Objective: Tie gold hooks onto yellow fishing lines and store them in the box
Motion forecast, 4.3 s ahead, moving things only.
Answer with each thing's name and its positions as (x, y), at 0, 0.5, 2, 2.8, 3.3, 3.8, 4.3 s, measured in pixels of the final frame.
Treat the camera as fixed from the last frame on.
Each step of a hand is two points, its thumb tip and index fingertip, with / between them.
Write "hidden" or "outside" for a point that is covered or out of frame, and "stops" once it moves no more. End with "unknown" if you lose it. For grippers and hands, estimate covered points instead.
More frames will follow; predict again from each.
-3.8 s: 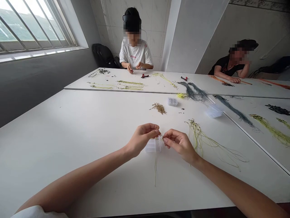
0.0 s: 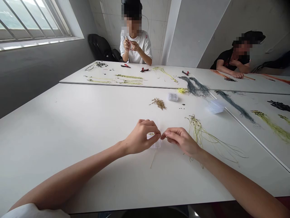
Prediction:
left hand: (159, 135)/(161, 139) (157, 131)/(158, 135) (162, 137)/(161, 143) (161, 138)/(160, 145) (163, 140)/(164, 146) (161, 135)/(162, 134) (161, 144)/(169, 145)
right hand: (166, 133)/(164, 140) (164, 139)/(167, 145) (166, 136)/(165, 139) (166, 135)/(166, 138) (168, 140)/(164, 140) (169, 135)/(168, 137) (165, 146)/(164, 149)

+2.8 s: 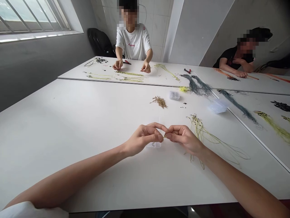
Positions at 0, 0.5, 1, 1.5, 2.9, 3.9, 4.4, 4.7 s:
left hand: (162, 138)/(161, 146) (164, 140)/(165, 146) (162, 135)/(162, 133) (161, 144)/(170, 145) (160, 143)/(169, 144) (163, 137)/(164, 137) (164, 136)/(166, 139) (164, 134)/(167, 139)
right hand: (167, 135)/(167, 138) (169, 140)/(165, 140) (170, 135)/(169, 137) (165, 145)/(164, 149) (164, 147)/(165, 150) (166, 136)/(165, 139) (165, 138)/(165, 141) (165, 137)/(163, 136)

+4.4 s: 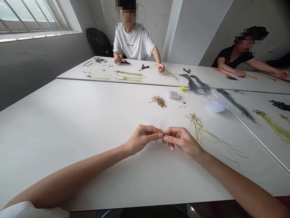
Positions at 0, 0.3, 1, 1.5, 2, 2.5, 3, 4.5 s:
gold hook with yellow fishing line: (164, 134) (164, 134) (164, 135) (163, 133) (166, 130) (165, 129) (165, 129) (173, 126)
left hand: (163, 135)/(165, 139) (163, 133)/(166, 139) (164, 136)/(168, 140) (163, 135)/(166, 135) (165, 135)/(171, 135) (166, 136)/(169, 142) (166, 137)/(169, 142) (165, 136)/(164, 141)
right hand: (164, 137)/(164, 140) (164, 136)/(162, 135) (164, 138)/(162, 139) (165, 136)/(163, 138) (168, 131)/(167, 133) (167, 132)/(166, 134) (167, 131)/(166, 134) (174, 125)/(174, 127)

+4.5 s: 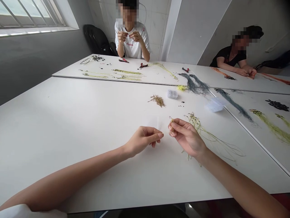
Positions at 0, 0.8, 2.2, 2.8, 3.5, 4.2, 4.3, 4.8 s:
gold hook with yellow fishing line: (171, 126) (163, 134) (167, 131) (164, 131) (164, 132) (162, 132) (162, 132) (160, 134)
left hand: (163, 135)/(163, 141) (162, 132)/(162, 136) (160, 131)/(160, 131) (166, 138)/(168, 143) (165, 139)/(169, 142) (164, 139)/(167, 145) (164, 139)/(166, 146) (160, 140)/(154, 149)
right hand: (173, 124)/(173, 127) (164, 137)/(162, 137) (169, 129)/(168, 130) (167, 131)/(167, 134) (165, 132)/(166, 135) (164, 133)/(164, 137) (164, 134)/(164, 137) (161, 138)/(160, 140)

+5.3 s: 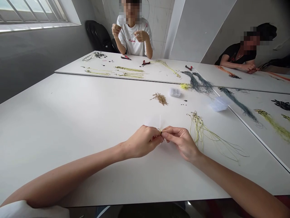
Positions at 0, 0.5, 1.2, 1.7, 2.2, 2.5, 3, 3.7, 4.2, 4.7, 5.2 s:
gold hook with yellow fishing line: (161, 132) (164, 131) (168, 130) (167, 133) (167, 133) (166, 133) (166, 135) (167, 133) (166, 132) (166, 131) (166, 130)
left hand: (162, 137)/(163, 146) (166, 139)/(168, 143) (158, 125)/(162, 120) (158, 128)/(166, 124) (161, 131)/(167, 131) (162, 132)/(166, 132) (163, 130)/(165, 135) (165, 131)/(170, 132) (166, 132)/(170, 132) (167, 132)/(170, 133) (167, 130)/(171, 135)
right hand: (163, 134)/(162, 137) (167, 129)/(165, 132) (169, 129)/(168, 131) (168, 132)/(166, 135) stops

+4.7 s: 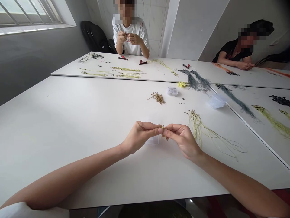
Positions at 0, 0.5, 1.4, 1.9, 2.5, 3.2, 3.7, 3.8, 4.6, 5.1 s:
left hand: (164, 131)/(167, 132) (164, 129)/(168, 134) (163, 131)/(168, 134) (165, 132)/(163, 144) (166, 133)/(163, 145) (165, 135)/(158, 145) (161, 130)/(162, 142) (162, 132)/(163, 142) (162, 137)/(164, 145) (161, 134)/(162, 145)

